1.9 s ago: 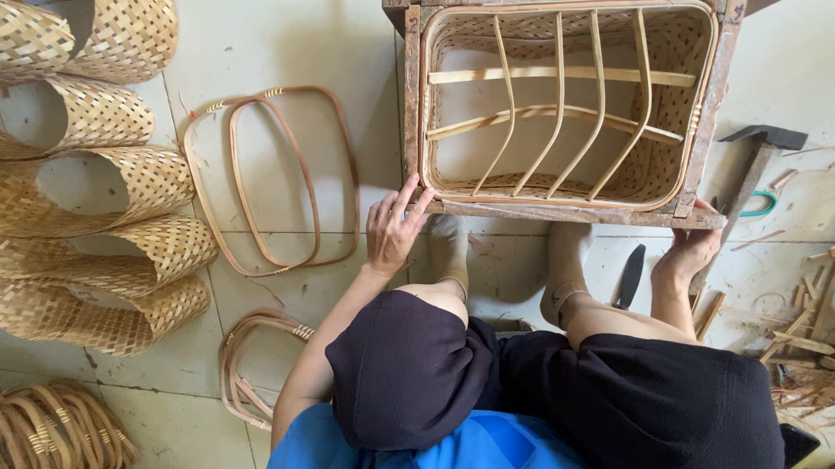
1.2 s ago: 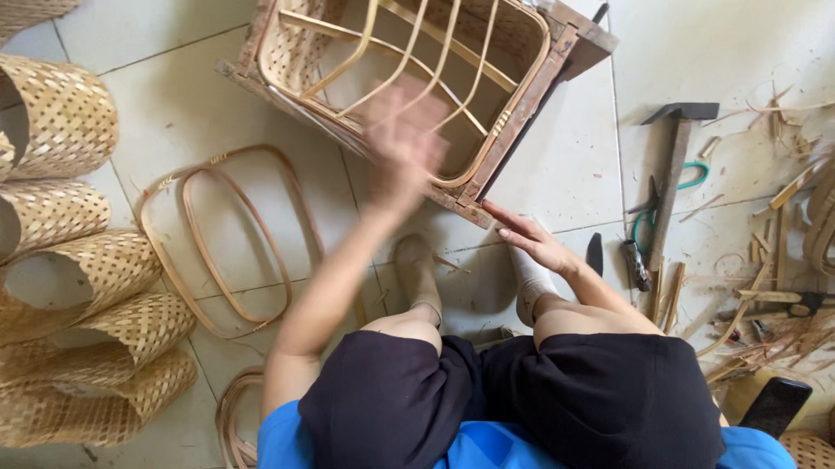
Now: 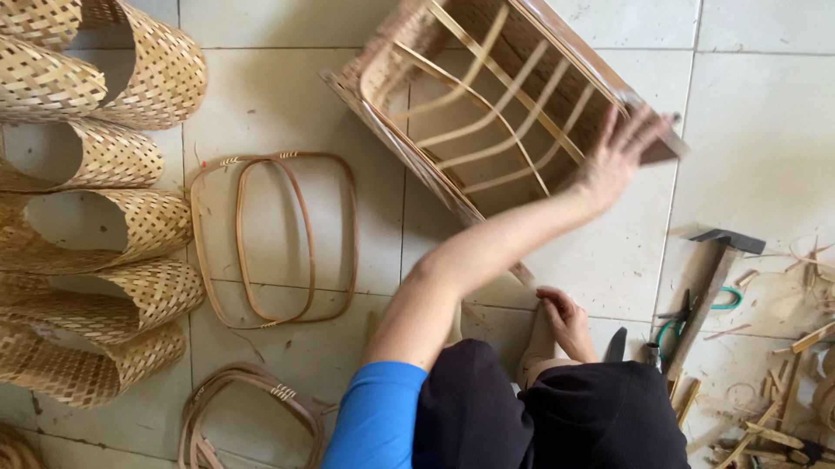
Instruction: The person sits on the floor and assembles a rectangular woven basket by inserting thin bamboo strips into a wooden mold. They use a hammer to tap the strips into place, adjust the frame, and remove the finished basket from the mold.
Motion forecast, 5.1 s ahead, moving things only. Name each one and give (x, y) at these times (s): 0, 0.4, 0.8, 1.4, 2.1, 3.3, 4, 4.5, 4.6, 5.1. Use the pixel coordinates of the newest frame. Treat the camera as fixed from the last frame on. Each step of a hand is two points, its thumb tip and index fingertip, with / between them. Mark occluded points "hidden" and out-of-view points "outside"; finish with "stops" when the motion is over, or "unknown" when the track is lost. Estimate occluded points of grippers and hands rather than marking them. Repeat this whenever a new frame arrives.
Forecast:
reddish wooden mold with basket: (489, 111) (419, 60) (323, 5) outside stops
pale wooden mold with basket: hidden hidden hidden hidden hidden outside (739, 33) (688, 75) (684, 97) (645, 170)
hammer with wooden handle: (707, 289) (707, 289) (753, 269) outside hidden outside (813, 279) outside outside hidden
left hand: (600, 148)/(651, 130) (516, 78)/(560, 72) (418, 46)/outside (559, 118)/(590, 62) (570, 150)/(586, 79) (741, 137)/(834, 61) (687, 119)/(721, 100) (628, 184)/(651, 166) (619, 200)/(641, 183) (575, 277)/(600, 250)
right hand: (548, 299)/(543, 290) (561, 305)/(558, 294) (672, 333)/(706, 321) (777, 258)/(765, 279) outside outside (667, 324)/(669, 323) (631, 461)/(635, 449) outside/(637, 462) outside

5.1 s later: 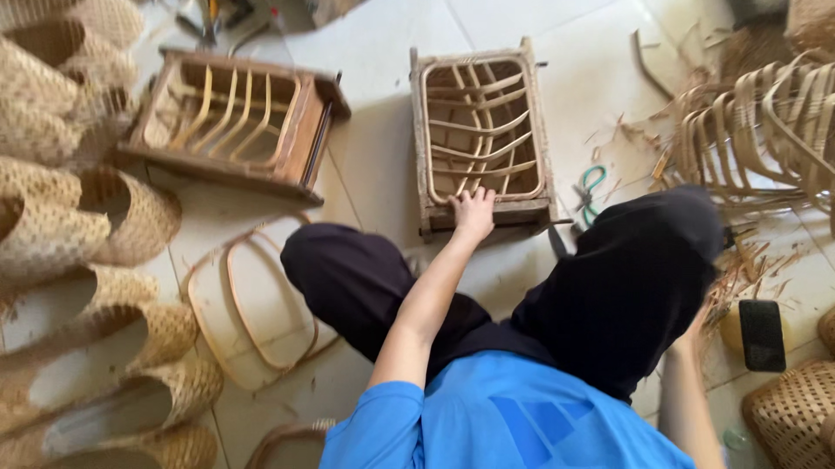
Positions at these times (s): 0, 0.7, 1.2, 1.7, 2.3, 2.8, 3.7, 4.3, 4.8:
pale wooden mold with basket: (480, 137) (475, 147) (476, 149) (473, 147) (474, 151) (479, 162) (470, 158) (469, 150) (475, 160)
bunch of bamboo bracing strips: (480, 128) (480, 128) (465, 131) (474, 130) (471, 97) (474, 88) (526, 100) (518, 92) (521, 114)
left hand: (487, 221)/(488, 194) (463, 228)/(464, 223) (433, 220)/(420, 208) (437, 211)/(408, 195) (425, 177)/(402, 168) (426, 174)/(405, 169) stops
right hand: (608, 270)/(605, 258) (428, 211)/(435, 210) (422, 193)/(433, 194) (426, 165)/(433, 166) (419, 142)/(428, 138) (413, 135)/(427, 134) (472, 106)/(481, 111) (466, 98)/(469, 94) (463, 123)/(467, 117)

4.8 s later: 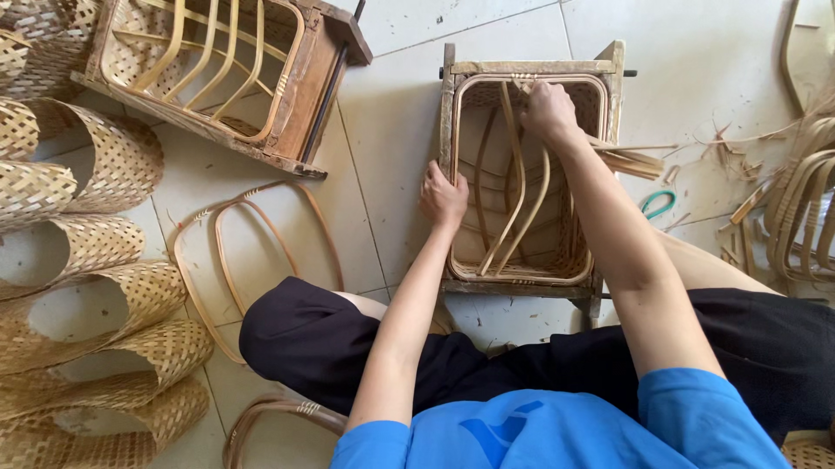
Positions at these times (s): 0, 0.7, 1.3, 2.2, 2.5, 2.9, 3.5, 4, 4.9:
pale wooden mold with basket: (528, 176) (529, 179) (525, 177) (529, 175) (529, 175) (529, 175) (529, 175) (524, 181) (517, 158)
bunch of bamboo bracing strips: (613, 156) (606, 161) (584, 162) (510, 146) (481, 166) (389, 143) (369, 139) (480, 19) hidden
left hand: (456, 175)/(432, 162) (457, 174)/(432, 161) (456, 174)/(430, 162) (545, 187)/(547, 170) (501, 164)/(511, 154) (397, 125)/(399, 118) (385, 128)/(383, 112) (474, 160)/(428, 128) (464, 158)/(431, 136)
right hand: (528, 115)/(536, 105) (518, 104)/(532, 95) (506, 115)/(513, 103) (501, 78)/(485, 82) (460, 117)/(462, 80) (442, 182)/(449, 151) (426, 179)/(410, 118) (486, 79)/(485, 57) (505, 102)/(510, 93)

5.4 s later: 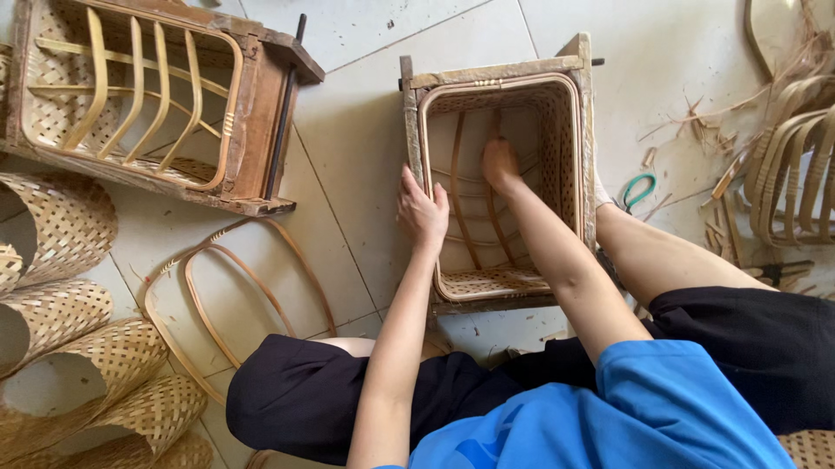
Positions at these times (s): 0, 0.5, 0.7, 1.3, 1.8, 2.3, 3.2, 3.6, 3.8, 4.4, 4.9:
pair of long bamboo strips: (480, 189) (463, 186) (468, 168) (472, 178) (669, 87) (709, 183) stops
left hand: (433, 180)/(400, 162) (432, 178)/(397, 161) (431, 181)/(397, 163) (429, 181)/(397, 163) (431, 180)/(396, 161) (432, 180)/(399, 163) (432, 176)/(400, 159) (514, 210)/(483, 174) (594, 296)/(545, 288) (503, 224)/(473, 213) (477, 203)/(463, 181)
right hand: (492, 147)/(496, 141) (445, 157)/(453, 124) (458, 150)/(459, 136) (470, 162)/(468, 129) (660, 70)/(672, 58) (517, 121)/(525, 99) (495, 123)/(497, 120) (586, 118)/(573, 121) (546, 216)/(553, 211) (571, 265)/(578, 252) (563, 285)/(560, 279)

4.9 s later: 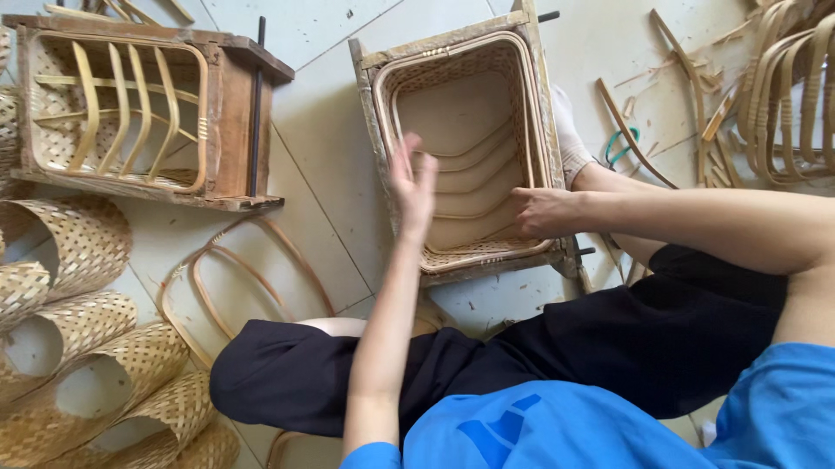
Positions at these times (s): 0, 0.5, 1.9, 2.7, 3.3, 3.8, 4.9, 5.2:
pale wooden mold with basket: (461, 150) (458, 150) (456, 143) (459, 149) (458, 148) (460, 137) (457, 124) (441, 121)
bunch of short bent bamboo strips: (472, 185) (472, 185) (462, 167) (456, 161) (460, 147) (488, 140) (628, 89) (628, 89)
thin rectangular bamboo hoop: (459, 146) hidden outside stops
small dark metal wrench: (594, 223) (594, 223) (594, 223) (594, 223) (594, 223) (594, 223) (594, 223) (592, 195)
left hand: (429, 161)/(414, 142) (393, 157)/(358, 151) (397, 160)/(364, 149) (396, 161)/(365, 150) (396, 159)/(366, 148) (408, 149)/(370, 122) (482, 175)/(479, 166) (368, 75)/(344, 54)
right hand: (532, 237)/(530, 232) (580, 63)/(566, 61) (469, 195)/(458, 186) (446, 165)/(445, 154) (445, 151)/(440, 137) (493, 154)/(487, 145) (609, 202)/(610, 197) (583, 204)/(587, 192)

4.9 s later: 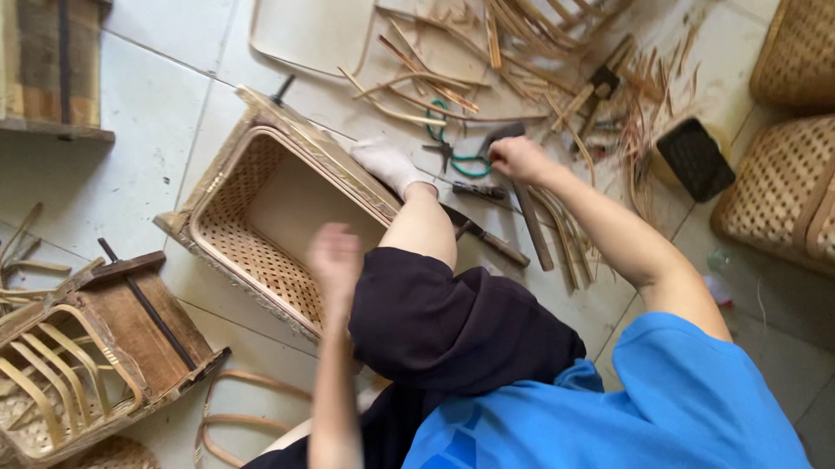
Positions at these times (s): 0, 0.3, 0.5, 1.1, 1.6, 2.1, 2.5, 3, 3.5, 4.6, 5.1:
pale wooden mold with basket: (294, 221) (295, 213) (303, 221) (326, 232) (343, 247) (359, 254) (364, 249) (374, 251) (359, 251) (350, 250) (343, 248)
small dark metal wrench: (479, 191) (467, 174) (442, 123) (300, 89) (337, 91) (351, 80) (362, 78) (353, 94) (361, 78) (361, 93) (354, 86)
left hand: (347, 243)/(342, 234) (205, 233)/(175, 232) (179, 212)/(167, 217) (193, 208)/(207, 211) (220, 208)/(228, 200) (227, 213)/(228, 214) (235, 205)/(249, 220) (246, 207)/(253, 219) (232, 209)/(245, 225) (219, 205)/(231, 214) (224, 206)/(237, 222)
right hand: (491, 162)/(490, 156) (474, 178)/(470, 165) (442, 139)/(438, 119) (301, 86)/(307, 83) (339, 107)/(344, 100) (326, 102)/(321, 92) (335, 119)/(336, 115) (339, 134)/(336, 130) (330, 92)/(336, 87) (364, 101)/(374, 97) (345, 83)/(353, 81)

